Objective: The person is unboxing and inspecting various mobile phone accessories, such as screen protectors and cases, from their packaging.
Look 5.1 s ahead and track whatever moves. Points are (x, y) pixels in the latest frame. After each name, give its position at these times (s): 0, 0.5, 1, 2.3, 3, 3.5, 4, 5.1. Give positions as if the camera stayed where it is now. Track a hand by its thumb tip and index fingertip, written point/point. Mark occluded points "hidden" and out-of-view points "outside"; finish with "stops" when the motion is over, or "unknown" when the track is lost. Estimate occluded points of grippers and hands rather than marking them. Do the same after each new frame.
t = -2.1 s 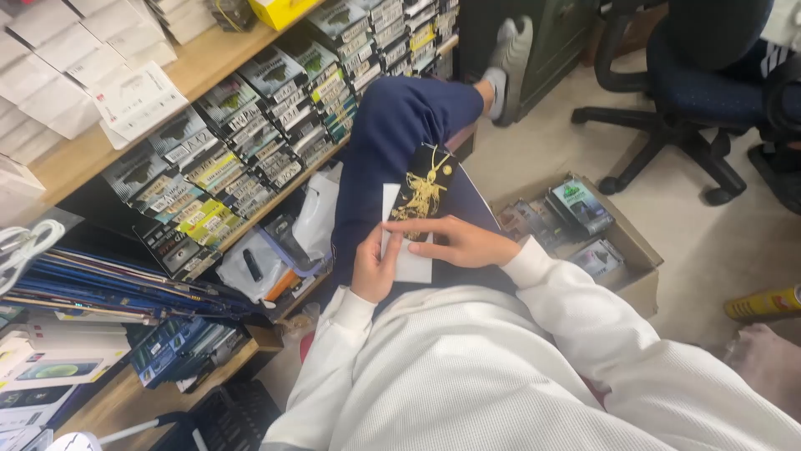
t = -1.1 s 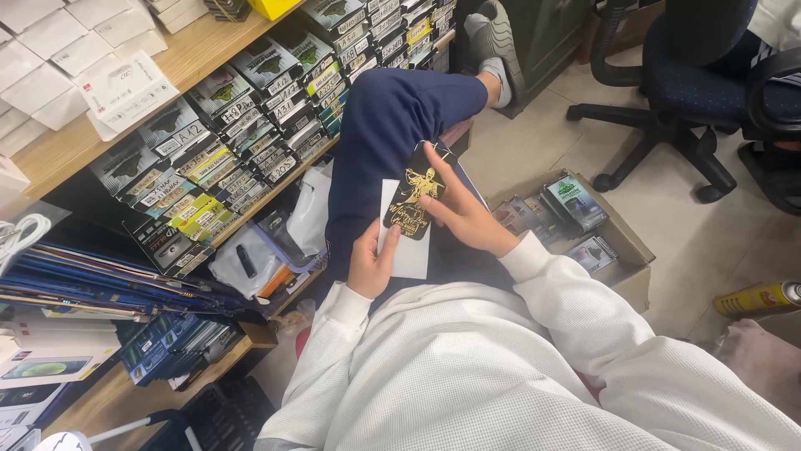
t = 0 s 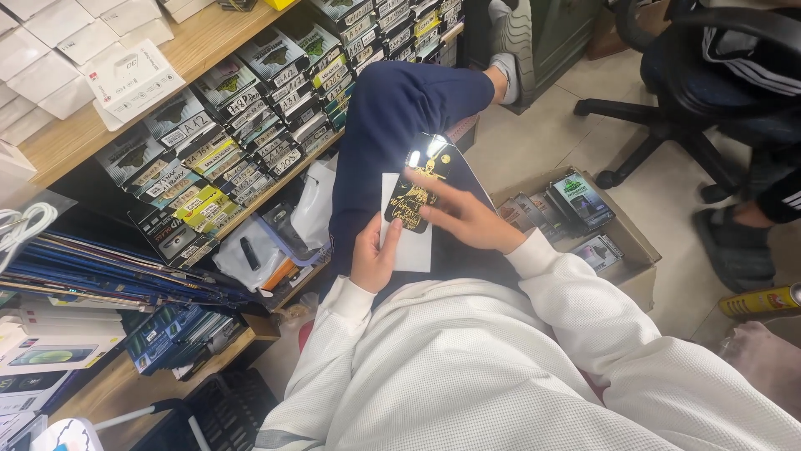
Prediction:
black screen protector with gold figure: (419, 183) (420, 183) (421, 183) (440, 193) (443, 195) (440, 198) (430, 188) (419, 183)
white paper sleeve: (407, 236) (408, 235) (408, 235) (421, 241) (421, 245) (422, 247) (416, 242) (405, 233)
left hand: (398, 217)/(407, 221) (399, 216)/(407, 222) (400, 213)/(407, 223) (414, 224)/(415, 245) (415, 224)/(416, 246) (420, 225)/(418, 248) (406, 228)/(414, 242) (396, 224)/(404, 226)
right hand: (420, 210)/(404, 172) (419, 217)/(400, 178) (472, 120)/(460, 132) (421, 116)/(421, 138) (470, 107)/(485, 109) (435, 128)/(469, 113) (475, 164)/(462, 130) (423, 209)/(398, 188)

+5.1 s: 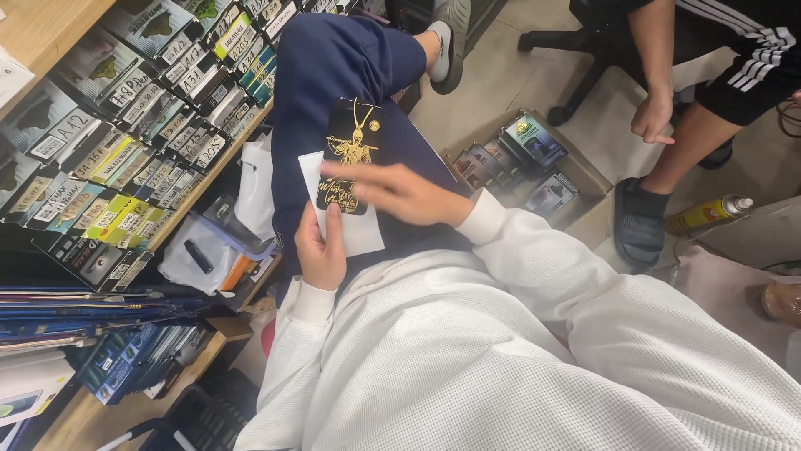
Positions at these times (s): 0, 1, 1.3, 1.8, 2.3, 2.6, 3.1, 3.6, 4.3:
black screen protector with gold figure: (349, 157) (346, 159) (338, 159) (342, 159) (328, 153) (342, 154) (342, 155) (346, 156) (336, 158)
left hand: (332, 207)/(343, 207) (326, 210)/(340, 224) (324, 209)/(336, 221) (326, 208)/(339, 215) (320, 208)/(327, 216) (324, 202)/(339, 209) (328, 202)/(341, 207) (328, 205)/(338, 209) (323, 209)/(337, 212)
right hand: (355, 187)/(323, 168) (357, 195)/(329, 176) (366, 162)/(347, 111) (369, 166)/(348, 119) (350, 206)/(326, 205) (360, 173)/(346, 105) (366, 182)/(343, 139) (356, 218)/(322, 202) (350, 228)/(317, 209)

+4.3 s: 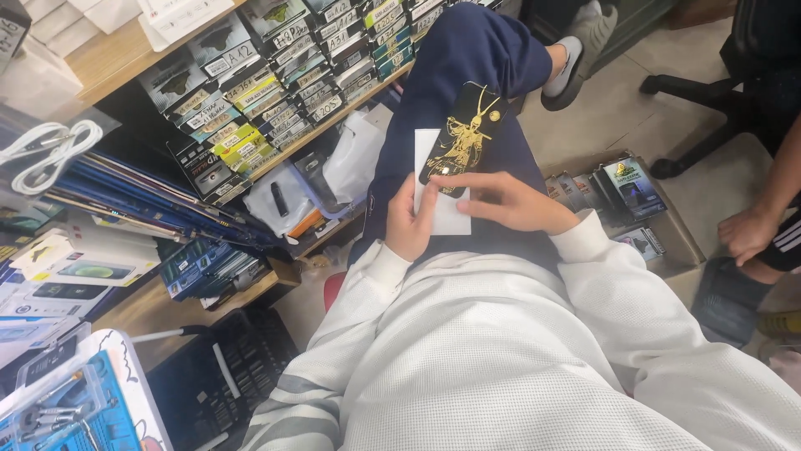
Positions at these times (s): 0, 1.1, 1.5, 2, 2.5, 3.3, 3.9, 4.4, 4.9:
black screen protector with gold figure: (462, 139) (472, 147) (474, 145) (482, 153) (525, 108) (504, 127) (495, 126) (493, 124) (485, 126)
white paper sleeve: (443, 198) (452, 201) (452, 201) (455, 211) (465, 204) (466, 205) (464, 187) stops
left hand: (431, 183)/(440, 191) (439, 188)/(444, 200) (443, 183)/(447, 197) (438, 187)/(449, 201) (449, 196)/(446, 210) (444, 195)/(448, 210) (461, 188)/(454, 209) stops
right hand: (455, 206)/(430, 181) (472, 175)/(455, 146) (511, 137)/(504, 107) (484, 155)/(482, 151) (532, 120)/(533, 105) (508, 136)/(506, 123) (496, 144)/(508, 107) (493, 147)/(512, 95) (479, 159)/(493, 105)

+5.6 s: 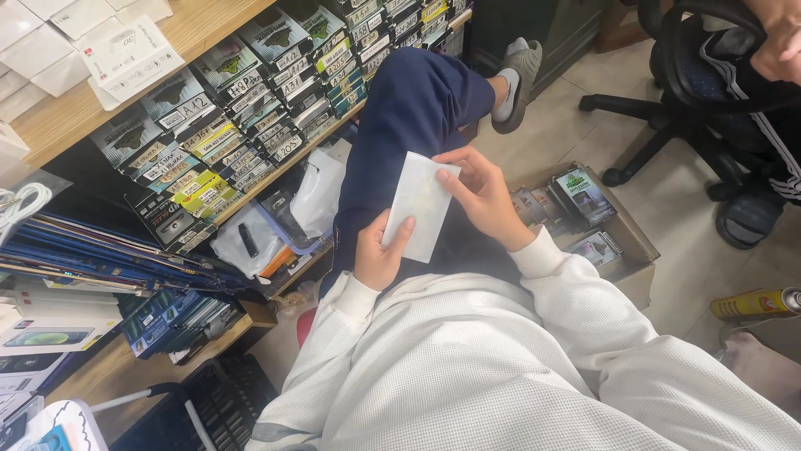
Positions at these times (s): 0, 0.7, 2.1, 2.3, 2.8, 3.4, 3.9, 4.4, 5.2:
white paper sleeve: (421, 207) (531, 136) hidden hidden hidden hidden hidden hidden hidden
stack of white paper sleeves: hidden hidden hidden hidden (570, 241) (467, 172) (388, 241) (411, 243) (437, 242)
left hand: (412, 217)/(414, 228) (404, 213)/(420, 208) (411, 218)/(427, 208) (406, 217)/(422, 208) (401, 221)/(420, 216) (419, 245)/(401, 191) (369, 231)/(376, 189) (405, 242)/(373, 193) (385, 224)/(427, 214)
right hand: (438, 174)/(434, 160) (561, 133)/(572, 131) (567, 281)/(578, 288) (581, 279)/(592, 282) (580, 263)/(596, 259) (499, 203)/(495, 190) (407, 240)/(420, 228) (437, 206)/(420, 219) (455, 226)/(453, 190)

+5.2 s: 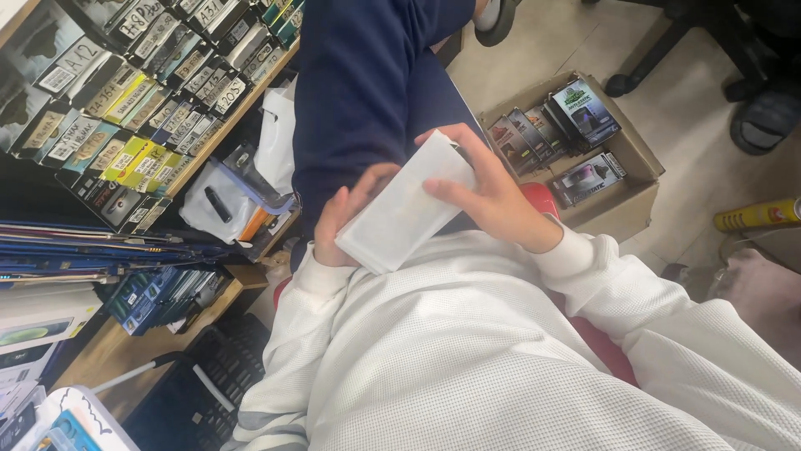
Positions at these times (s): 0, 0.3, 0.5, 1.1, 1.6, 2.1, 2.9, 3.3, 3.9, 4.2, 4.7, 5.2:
stack of white paper sleeves: (407, 204) (405, 224) (392, 207) (394, 194) (397, 190) (395, 197) (394, 195) (391, 195) (391, 195) (389, 195) stops
glossy screen protector retail box: (588, 179) (588, 179) (588, 179) (588, 179) (588, 179) (591, 180) (577, 183) (569, 191) (567, 191) (571, 190) (577, 196) (600, 207)
left hand: (342, 190)/(394, 168) (364, 229)/(428, 191) (362, 214)/(434, 204) (379, 171)/(424, 169) (379, 173)/(420, 167) (377, 177)/(426, 175) (375, 172)/(421, 169) (373, 173)/(426, 173) (375, 173)/(429, 177) (373, 173)/(428, 177) (372, 170)/(427, 175) (373, 182)/(424, 188)
right hand: (425, 186)/(419, 139) (421, 207)/(403, 156) (476, 140)/(460, 100) (561, 195)/(570, 198) (552, 210)/(555, 202) (530, 205)/(542, 209) (540, 207)/(538, 205) (535, 207)/(543, 211) (531, 210)/(525, 199) (530, 209)/(523, 197) (535, 207)/(528, 201) (557, 214)/(568, 211)

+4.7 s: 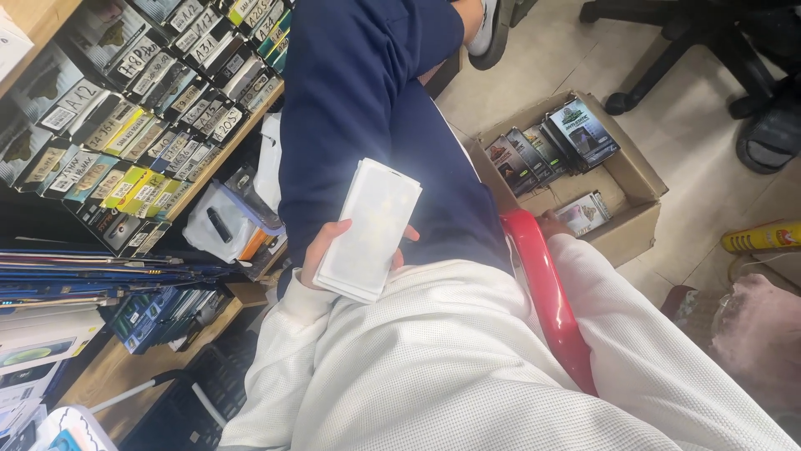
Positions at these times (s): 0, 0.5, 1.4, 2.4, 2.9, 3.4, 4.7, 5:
stack of white paper sleeves: (368, 231) (369, 235) (316, 280) (333, 267) (299, 268) (194, 275) (215, 261) (245, 240)
glossy screen protector retail box: (578, 217) (603, 227) (422, 43) (378, 141) (379, 150) (368, 233) (368, 249) (368, 233)
left hand: (350, 207)/(409, 209) (354, 217)/(406, 221) (316, 296)/(328, 207) (309, 245)/(320, 194) (266, 249)/(263, 196) (137, 268)/(189, 217) (198, 265)/(161, 216) (242, 267)/(234, 198)
right hand: (536, 227)/(528, 220) (558, 235)/(570, 231) (423, 112)/(416, 70) (392, 144)/(375, 128) (391, 144)/(393, 129) (348, 221)/(347, 216) (336, 228)/(338, 222) (356, 203)/(356, 210)

